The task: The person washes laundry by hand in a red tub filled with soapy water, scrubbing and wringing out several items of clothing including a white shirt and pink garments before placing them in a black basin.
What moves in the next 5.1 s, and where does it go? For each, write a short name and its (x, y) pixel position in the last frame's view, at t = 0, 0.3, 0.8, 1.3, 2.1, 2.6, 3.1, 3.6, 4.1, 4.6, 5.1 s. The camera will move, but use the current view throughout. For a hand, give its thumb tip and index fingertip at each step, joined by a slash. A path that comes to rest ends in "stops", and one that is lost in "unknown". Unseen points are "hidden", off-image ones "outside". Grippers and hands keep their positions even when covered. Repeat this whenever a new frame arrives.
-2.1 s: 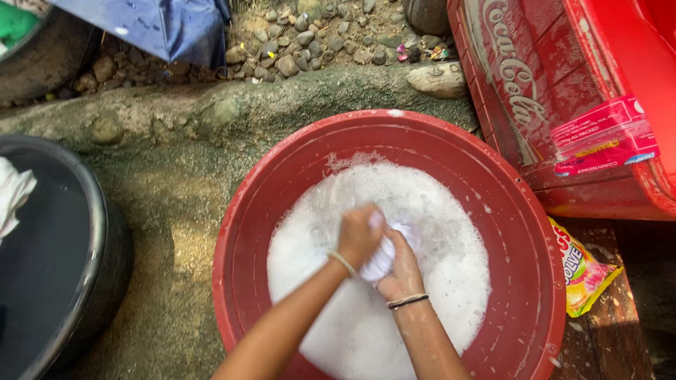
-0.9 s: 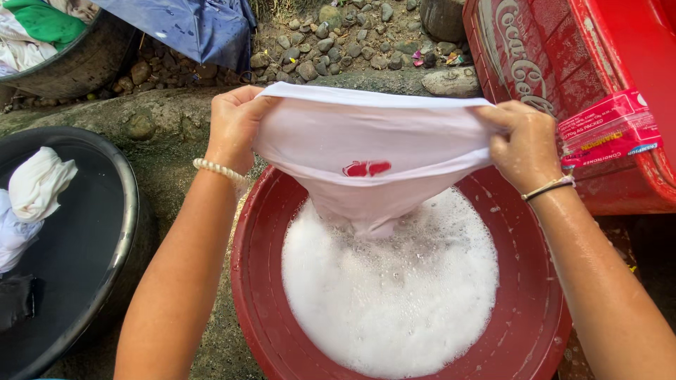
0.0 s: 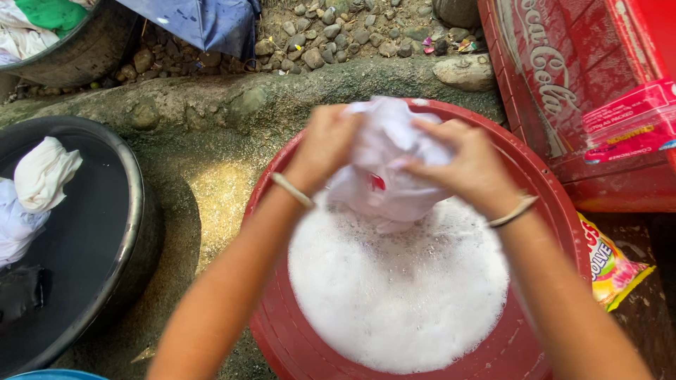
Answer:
white garment with red print: (387, 164) (466, 149) (416, 219) (406, 219) (403, 229) (373, 244) (398, 257) (186, 185) (83, 175) stops
left hand: (356, 116)/(361, 129) (412, 193)/(396, 173) (420, 202)/(428, 196) (377, 204)/(411, 205) (422, 213)/(418, 215) (405, 205)/(396, 237) (417, 253)/(402, 254) (106, 183)/(144, 170) (247, 160)/(242, 152) (382, 272)/(381, 267) (367, 219)/(362, 208)
right hand: (417, 152)/(421, 126) (510, 121)/(491, 103) (441, 205)/(412, 200) (438, 216)/(410, 198) (432, 200)/(400, 196) (352, 293)/(354, 286) (343, 305)/(345, 296) (300, 212)/(305, 203) (377, 304)/(356, 244) (437, 243)/(449, 239) (479, 216)/(456, 225)

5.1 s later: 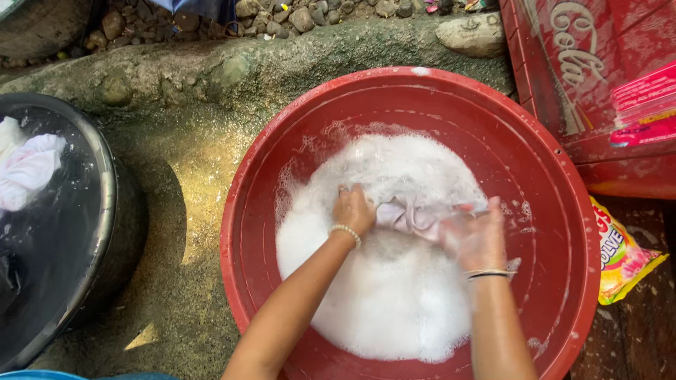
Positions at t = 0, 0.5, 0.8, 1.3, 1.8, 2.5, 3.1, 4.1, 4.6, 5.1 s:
pink garment: (417, 216) (396, 227) (432, 178) (397, 237) (391, 217) (394, 200) (388, 217) (440, 203) (425, 206) (436, 201)
white soap bar: hidden (395, 177) (403, 185) (420, 200) (441, 221) (447, 212) (355, 97) (342, 82) stops
left hand: (368, 203)/(363, 191) (397, 181)/(385, 170) (313, 206)/(304, 181) (319, 229)/(315, 214) (444, 219)/(431, 195) (450, 209)/(442, 194) (358, 113)/(353, 85) (419, 165)/(430, 192) (438, 193)/(435, 196) (376, 175)/(357, 183)
right hand: (495, 199)/(469, 210) (407, 219)/(401, 204) (383, 252)/(429, 205) (402, 238)/(402, 230) (443, 212)/(411, 188) (399, 210)/(380, 195) (409, 213)/(393, 213) (451, 202)/(435, 198) (416, 207)/(406, 201) (520, 145)/(471, 182)

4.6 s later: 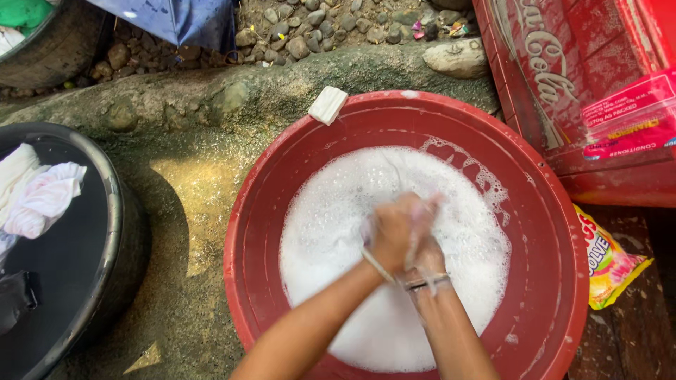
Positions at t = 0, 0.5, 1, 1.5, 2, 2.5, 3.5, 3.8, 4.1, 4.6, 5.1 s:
pink garment: (418, 220) (428, 215) (430, 213) (451, 214) (432, 227) (439, 220) (423, 263) (429, 248) (443, 240) (450, 237) (447, 257)
left hand: (430, 208)/(427, 210) (371, 191)/(354, 199) (404, 264)/(393, 248) (434, 229)/(436, 232) (408, 210)/(427, 199) (401, 203)/(418, 216) (413, 213)/(417, 224) (386, 202)/(387, 225) (415, 212)/(441, 218) (417, 217)/(409, 228) (434, 203)/(434, 226)
right hand: (410, 222)/(401, 215) (499, 163)/(459, 197) (521, 160)/(452, 166) (530, 170)/(483, 176) (450, 225)/(442, 230) (480, 191)/(467, 203) (440, 232)/(431, 235) (458, 251)/(469, 247) (467, 229)/(475, 232) (485, 222)/(484, 211) (452, 232)/(463, 256)

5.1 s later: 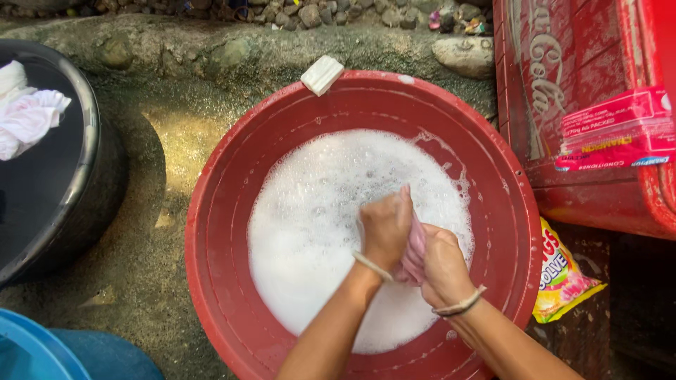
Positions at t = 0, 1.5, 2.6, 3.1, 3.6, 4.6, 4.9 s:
pink garment: (413, 249) (390, 227) (392, 245) (437, 247) (456, 195) (435, 214) (439, 212)
left hand: (410, 193)/(407, 217) (347, 171)/(355, 182) (432, 199)/(430, 205) (325, 186)/(352, 185) (413, 232)/(412, 211) (375, 220)/(369, 204) (343, 214)/(346, 216)
right hand: (422, 225)/(428, 250) (425, 216)/(429, 222) (424, 222)/(416, 229) (457, 215)/(448, 215) (510, 190)/(459, 180) (511, 189)/(484, 181) (552, 189)/(522, 178)

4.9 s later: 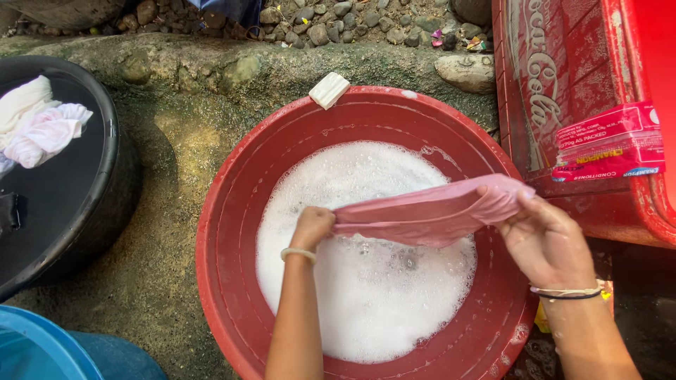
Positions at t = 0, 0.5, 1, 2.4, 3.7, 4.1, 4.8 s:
pink garment: (428, 214) (438, 222) (408, 237) (393, 240) (353, 214) (288, 190) (339, 216)
red plastic tub: (370, 247) (370, 247) (370, 247) (370, 247) (341, 227) stops
left hand: (337, 217)/(341, 220) (389, 234)/(384, 221) (422, 222)/(414, 227) (381, 216)/(380, 221) (233, 189)/(236, 170) (284, 224)/(279, 182) (349, 178)/(353, 179)
right hand: (529, 192)/(503, 182) (484, 214)/(484, 194) (415, 221)/(404, 217) (413, 225)/(417, 233) (367, 187)/(365, 192) (283, 189)/(279, 121) (349, 207)/(340, 207)

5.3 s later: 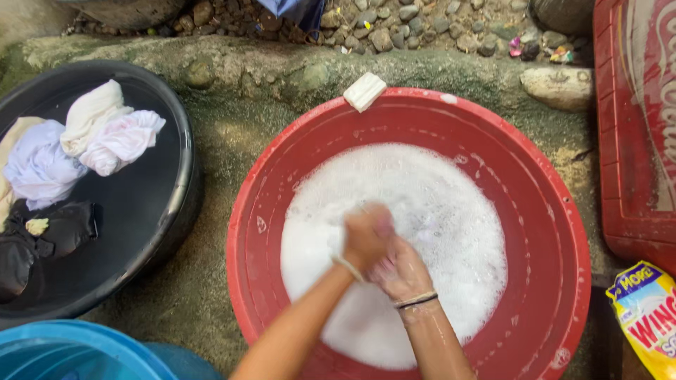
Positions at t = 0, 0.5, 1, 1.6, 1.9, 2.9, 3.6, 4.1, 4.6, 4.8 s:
pink garment: (382, 245) (367, 239) (349, 243) (378, 246) (400, 247) (393, 236) (401, 246) (392, 240) (404, 205) (402, 214)
left hand: (369, 202)/(362, 208) (374, 201)/(364, 233) (389, 207)/(390, 218) (389, 201)/(370, 233) (390, 198)/(363, 221) (400, 188)/(390, 215) (393, 213)/(386, 214) (362, 243)/(362, 234) (397, 231)/(408, 211) (374, 201)/(389, 191)
right hand: (388, 227)/(378, 233) (393, 228)/(371, 221) (378, 234)/(367, 225) (387, 242)/(378, 242) (425, 253)/(406, 240) (408, 235)/(401, 225) (410, 225)/(406, 225) (430, 243)/(435, 240) (432, 187)/(423, 204) (416, 229)/(442, 228)

